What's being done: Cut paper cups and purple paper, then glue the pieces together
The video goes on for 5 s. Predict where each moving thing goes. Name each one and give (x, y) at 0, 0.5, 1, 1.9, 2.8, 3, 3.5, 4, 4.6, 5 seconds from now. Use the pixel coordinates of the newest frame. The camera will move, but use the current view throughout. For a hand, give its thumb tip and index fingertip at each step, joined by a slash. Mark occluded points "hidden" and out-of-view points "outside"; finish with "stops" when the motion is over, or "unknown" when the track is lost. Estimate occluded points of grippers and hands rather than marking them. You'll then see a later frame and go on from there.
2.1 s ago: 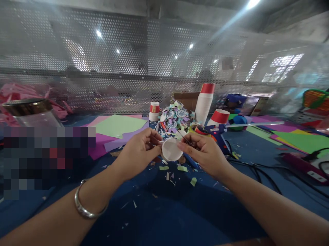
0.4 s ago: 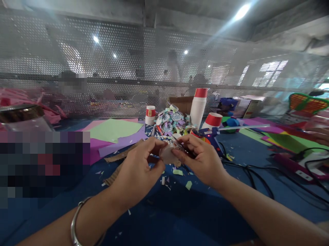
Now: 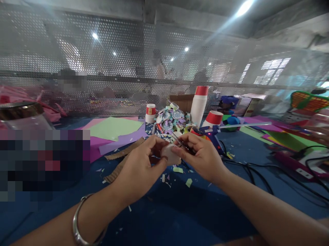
white paper cup base: (171, 154) (171, 152) (172, 152) (170, 144) (170, 148) (171, 145) (171, 143) (169, 140) (170, 142) (166, 144)
red-handled thread snips: (182, 144) (185, 144) (187, 143) (187, 141) (182, 149) (185, 146) (185, 137) (183, 145) (184, 147) (180, 149)
left hand: (166, 157)/(169, 148) (168, 155)/(170, 144) (168, 145)/(172, 141) (168, 146)/(162, 140) (170, 150)/(166, 143) (171, 150)/(164, 141) (171, 149)/(168, 131) (169, 150)/(164, 138) (168, 153)/(167, 145) (167, 147)/(163, 142)
right hand: (172, 150)/(176, 147) (177, 148)/(179, 146) (179, 147)/(179, 147) (179, 144)/(180, 142) (172, 151)/(173, 154) (175, 147)/(176, 150) (178, 139)/(178, 137) (172, 150)/(174, 151) stops

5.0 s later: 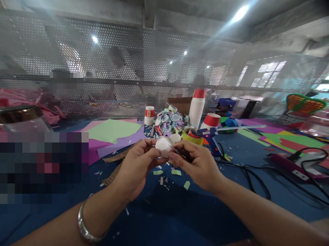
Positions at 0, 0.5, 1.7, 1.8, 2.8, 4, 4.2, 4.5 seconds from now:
white paper cup base: (163, 146) (165, 148) (165, 148) (161, 144) (159, 140) stops
red-handled thread snips: (178, 152) (184, 145) (181, 144) (181, 141) (170, 150) stops
left hand: (165, 150)/(161, 144) (167, 154)/(161, 148) (163, 155)/(169, 150) (160, 151)/(164, 147) (159, 150)/(158, 155) (154, 146)/(152, 155) (154, 145)/(152, 155) (156, 148)/(155, 156)
right hand: (169, 154)/(170, 155) (174, 148)/(178, 144) (175, 151)/(174, 145) (176, 148)/(175, 144) (168, 152)/(173, 161) (167, 152)/(175, 163) (171, 145)/(174, 160) (171, 145)/(177, 160)

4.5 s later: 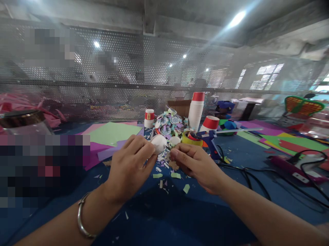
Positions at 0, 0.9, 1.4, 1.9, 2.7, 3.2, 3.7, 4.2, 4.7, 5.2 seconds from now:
white paper cup base: (158, 144) (150, 148) (161, 169) (162, 174) (161, 158) (162, 158) (162, 160) (160, 160) (163, 162) (167, 163)
red-handled thread snips: (169, 152) (171, 150) (174, 155) (175, 152) (177, 155) (178, 157) (179, 151) (175, 148) (176, 149) (179, 150)
left hand: (156, 151)/(154, 159) (152, 150)/(154, 149) (167, 162)/(167, 167) (170, 169)/(166, 173) (167, 157)/(165, 160) (168, 159)/(167, 164) (166, 156)/(162, 162) (165, 151)/(164, 158) (168, 160)/(170, 158) (168, 154)/(171, 156)
right hand: (170, 148)/(176, 163) (168, 154)/(173, 161) (168, 162)/(173, 165) (167, 166)/(173, 167) (169, 159)/(176, 162) (170, 163)/(182, 168) (170, 155)/(180, 162) (169, 150)/(174, 159) (168, 155)/(174, 158) (172, 154)/(177, 157)

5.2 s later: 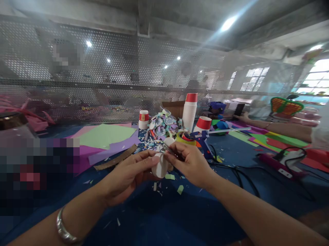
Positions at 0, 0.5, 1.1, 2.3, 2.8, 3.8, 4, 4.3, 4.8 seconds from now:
white paper cup base: (160, 165) (161, 164) (151, 151) (136, 143) (143, 143) (150, 167) (152, 168) (141, 158) (142, 171)
white paper cup base: hidden hidden hidden hidden hidden hidden hidden (156, 156) (155, 168)
red-handled thread snips: (172, 152) (171, 153) (167, 151) (164, 181) (162, 196) (160, 193) stops
left hand: (161, 157)/(164, 159) (166, 167)/(165, 158) (157, 160)/(153, 142) (144, 146)/(136, 133) (149, 144)/(141, 133) (152, 171)/(151, 153) (154, 175)/(153, 153) (144, 163)/(143, 147) (140, 171)/(139, 168)
right hand: (165, 156)/(170, 159) (166, 158)/(171, 161) (162, 156)/(165, 159) (159, 188)/(168, 186) (159, 207)/(158, 195) (161, 175)/(155, 173) (161, 175)/(157, 180) (165, 167)/(161, 169) (164, 166)/(162, 170)

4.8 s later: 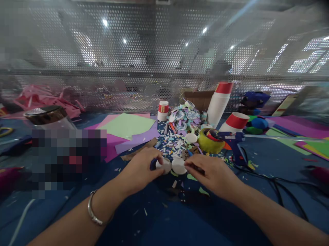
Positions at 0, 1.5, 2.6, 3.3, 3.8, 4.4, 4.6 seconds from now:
light purple paper strip: (129, 145) (191, 158) (188, 226) (186, 224) (189, 224) (186, 220) (186, 219)
left hand: (163, 167)/(161, 164) (170, 165)/(180, 158) outside/(187, 238) (185, 241)/outside (169, 237)/outside (163, 220)/(155, 237) (161, 217)/(151, 236)
right hand: (188, 166)/(185, 168) (211, 174)/(207, 167) outside (213, 244)/outside (223, 242)/(215, 244) (216, 225)/(223, 242) (215, 224)/(222, 241)

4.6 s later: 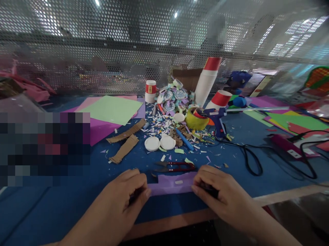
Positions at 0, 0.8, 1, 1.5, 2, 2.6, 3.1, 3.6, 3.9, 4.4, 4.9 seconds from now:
light purple paper strip: (171, 184) (169, 185) (169, 185) (168, 186) (174, 185) (177, 186) (179, 186) (179, 186) (175, 185) (170, 186) (166, 187)
left hand: (149, 186)/(141, 202) (145, 184)/(134, 200) (145, 185)/(133, 200) (145, 184)/(133, 196) (166, 188)/(168, 197) (170, 185)/(170, 196) (175, 186)/(177, 194) (170, 187)/(173, 190) (171, 188)/(164, 189) (156, 186)/(149, 195) (143, 189)/(134, 200)
right hand: (195, 184)/(200, 194) (196, 183)/(200, 193) (196, 182)/(200, 194) (184, 185)/(190, 193) (185, 188)/(189, 198) (185, 185)/(191, 197) (186, 186)/(192, 198) (189, 186)/(194, 196) (186, 186)/(193, 195) stops

